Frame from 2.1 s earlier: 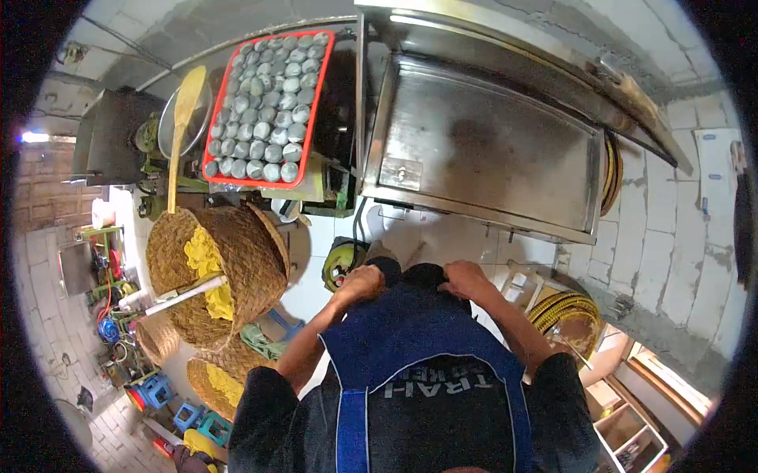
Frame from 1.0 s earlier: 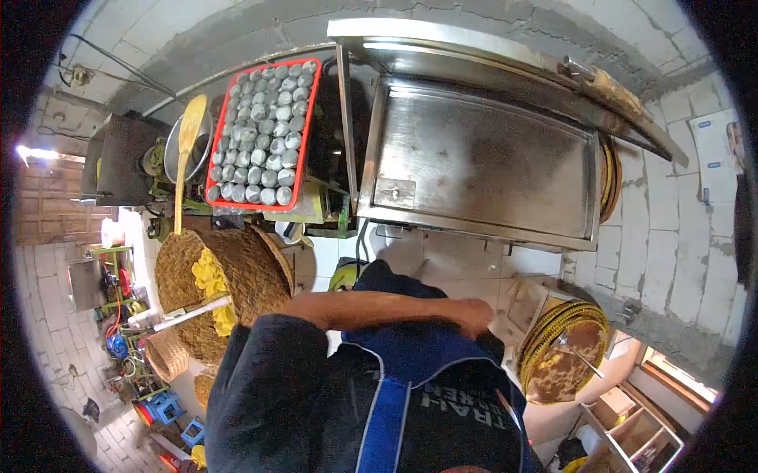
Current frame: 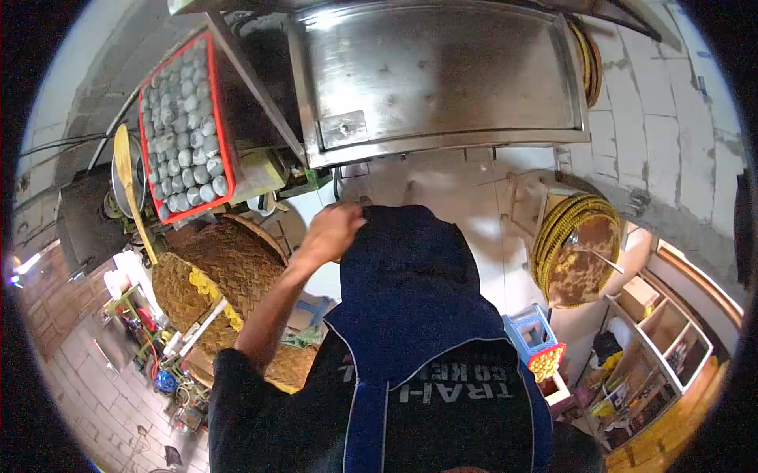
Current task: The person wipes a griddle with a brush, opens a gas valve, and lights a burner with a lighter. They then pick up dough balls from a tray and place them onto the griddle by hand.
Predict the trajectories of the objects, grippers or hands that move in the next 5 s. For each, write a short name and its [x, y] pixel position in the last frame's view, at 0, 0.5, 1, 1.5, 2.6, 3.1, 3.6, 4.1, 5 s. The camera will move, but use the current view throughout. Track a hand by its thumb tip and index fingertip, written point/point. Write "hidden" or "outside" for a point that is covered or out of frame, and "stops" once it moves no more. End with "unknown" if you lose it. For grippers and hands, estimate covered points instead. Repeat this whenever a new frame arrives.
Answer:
left hand: [365, 228]/[360, 227] [345, 310]/[347, 307] [352, 351]/[355, 347] [354, 359]/[360, 354] [386, 290]/[384, 284] [385, 265]/[385, 261] [388, 310]/[392, 297] [364, 309]/[364, 300] [387, 299]/[384, 285]
right hand: [485, 316]/[483, 314] [495, 310]/[489, 296] [493, 309]/[488, 303] [500, 314]/[496, 310] [424, 299]/[428, 281] [416, 271]/[415, 261] [448, 297]/[444, 283] [453, 292]/[449, 275] [425, 292]/[425, 279]

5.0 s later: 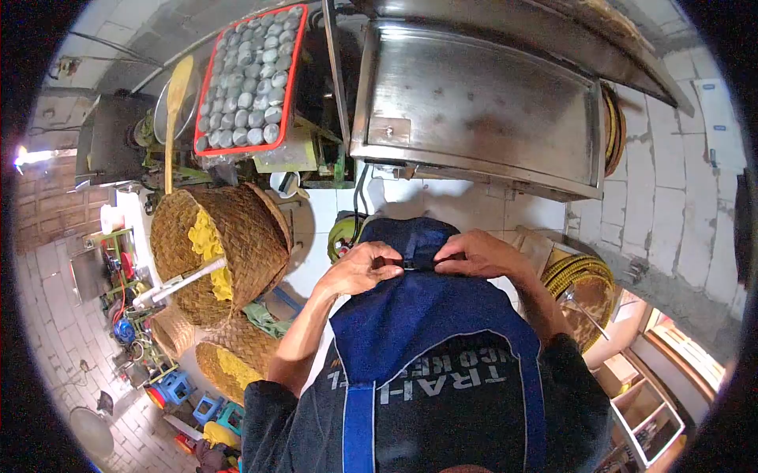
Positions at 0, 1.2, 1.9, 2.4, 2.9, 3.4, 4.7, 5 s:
few grey dough balls: hidden [203, 80] [229, 78] [393, 93] [566, 115] [575, 101] hidden hidden
left hand: [401, 273]/[399, 263] [221, 78]/[212, 77] [237, 80]/[230, 74] [376, 81]/[381, 86] [550, 105]/[550, 118] [550, 96]/[558, 106] [535, 128]/[527, 134] [378, 91]/[381, 91]
right hand: [441, 270]/[441, 263] [241, 70]/[235, 55] [346, 92]/[345, 98] [558, 113]/[559, 120] [580, 107]/[585, 113] [574, 104]/[567, 102] [544, 107]/[546, 104] [453, 136]/[443, 125]

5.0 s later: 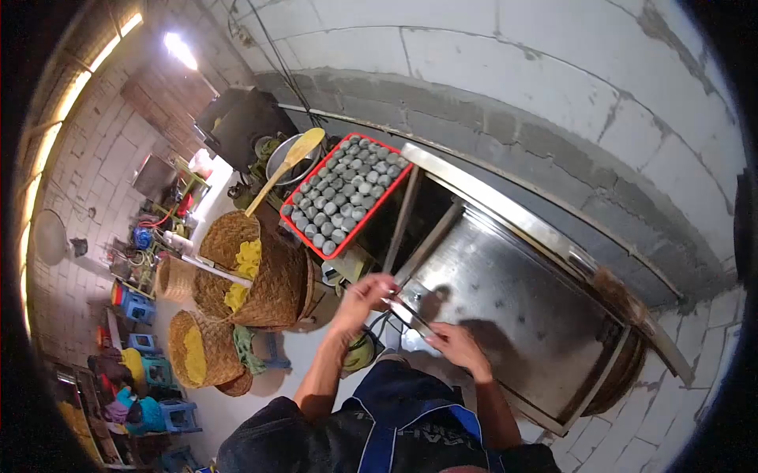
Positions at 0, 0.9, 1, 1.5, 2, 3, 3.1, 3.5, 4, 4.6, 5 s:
handful of grey dough balls: hidden hidden hidden hidden [290, 199] [307, 203] [313, 201] [307, 208] [306, 214] [285, 213] [304, 219]
left hand: [386, 287]/[394, 285] [282, 200]/[277, 194] [280, 205]/[276, 200] [278, 200]/[275, 195] [293, 200]/[291, 196] [292, 196]/[314, 193] [297, 195]/[319, 190] [297, 197]/[311, 193] [297, 205]/[305, 196] [276, 205]/[285, 199] [294, 211]/[302, 204]
right hand: [430, 340]/[434, 326] [390, 157]/[396, 155] [397, 159]/[402, 155] [375, 167]/[384, 160] [356, 175]/[369, 164] [341, 198]/[350, 185] [327, 194]/[338, 182] [346, 211]/[345, 198] [302, 198]/[311, 189] [332, 222]/[337, 211] [321, 197]/[326, 193]

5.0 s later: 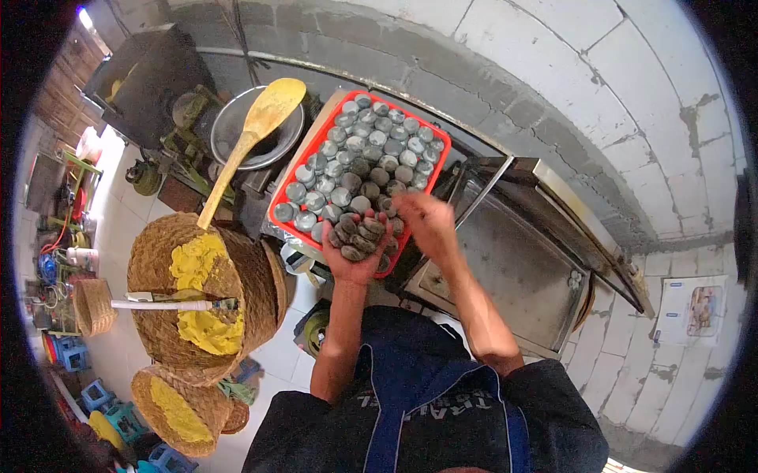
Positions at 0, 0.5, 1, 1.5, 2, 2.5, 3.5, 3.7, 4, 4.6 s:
handful of grey dough balls: [356, 235] [328, 235] [324, 233] [340, 243] [504, 299] [570, 319] [565, 296] [562, 285] [561, 281] [554, 287]
left hand: [325, 222]/[354, 215] [298, 225]/[327, 220] [293, 225]/[322, 219] [312, 226]/[333, 222] [490, 273]/[513, 285] [563, 297]/[571, 310] [571, 279]/[575, 291] [571, 270]/[577, 282] [574, 268]/[576, 278] [568, 275]/[567, 286]
right hand: [400, 207]/[400, 199] [389, 190]/[401, 179] [394, 184]/[405, 171] [397, 231]/[408, 208] [542, 307]/[543, 304] [569, 302]/[574, 306] [571, 280]/[572, 282] [570, 277]/[574, 276] [583, 287]/[575, 283] [563, 289]/[564, 289]

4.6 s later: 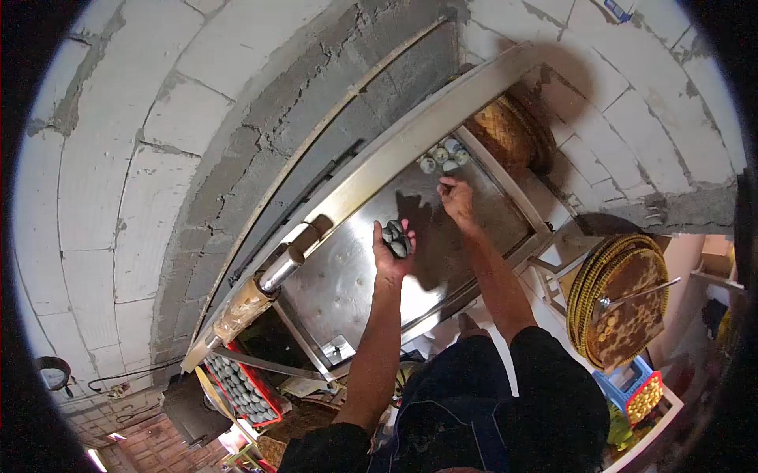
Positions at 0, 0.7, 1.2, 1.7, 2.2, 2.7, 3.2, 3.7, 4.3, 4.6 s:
handful of grey dough balls: [396, 238] [407, 235] [430, 232] [437, 239] [430, 244] [455, 173] stops
left hand: [374, 223]/[396, 223] [396, 215]/[411, 217] [421, 211]/[433, 214] [432, 215]/[442, 219] [424, 228]/[432, 229] [439, 228]/[440, 222] [449, 274]/[453, 273] [399, 352]/[401, 343] [264, 437]/[267, 428] [257, 444]/[260, 438]
right hand: [435, 187]/[438, 180] [419, 220]/[421, 209] [450, 208]/[453, 204] [440, 217]/[443, 217] [435, 241]/[435, 233] [457, 228]/[457, 224] [470, 213]/[471, 198] [439, 246]/[444, 233] [245, 402]/[243, 398] [242, 379]/[241, 376]

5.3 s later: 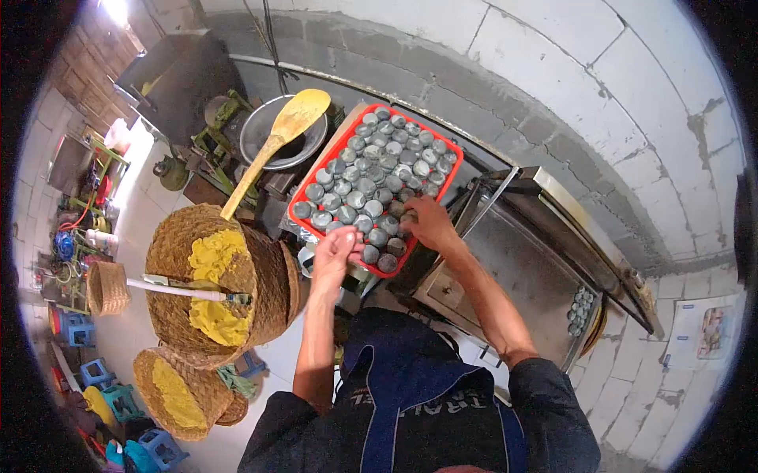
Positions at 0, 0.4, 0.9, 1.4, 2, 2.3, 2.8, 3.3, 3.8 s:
handful of grey dough balls: hidden [371, 241] [345, 239] [352, 226] [345, 227] [337, 230] [352, 223] [344, 225] [332, 230]
left hand: [351, 232]/[356, 229] [356, 223]/[373, 226] [333, 229]/[350, 228] [337, 217]/[356, 214] [325, 215]/[345, 210] [317, 219]/[338, 211] [333, 207]/[358, 197] [317, 214]/[340, 202] [305, 221]/[324, 207]
right hand: [404, 219]/[409, 207] [421, 206]/[422, 197] [417, 209]/[421, 195] [402, 218]/[412, 200] [398, 190]/[407, 200] [396, 195]/[413, 198] [400, 196]/[418, 184] [377, 218]/[390, 219] [375, 222]/[393, 215]

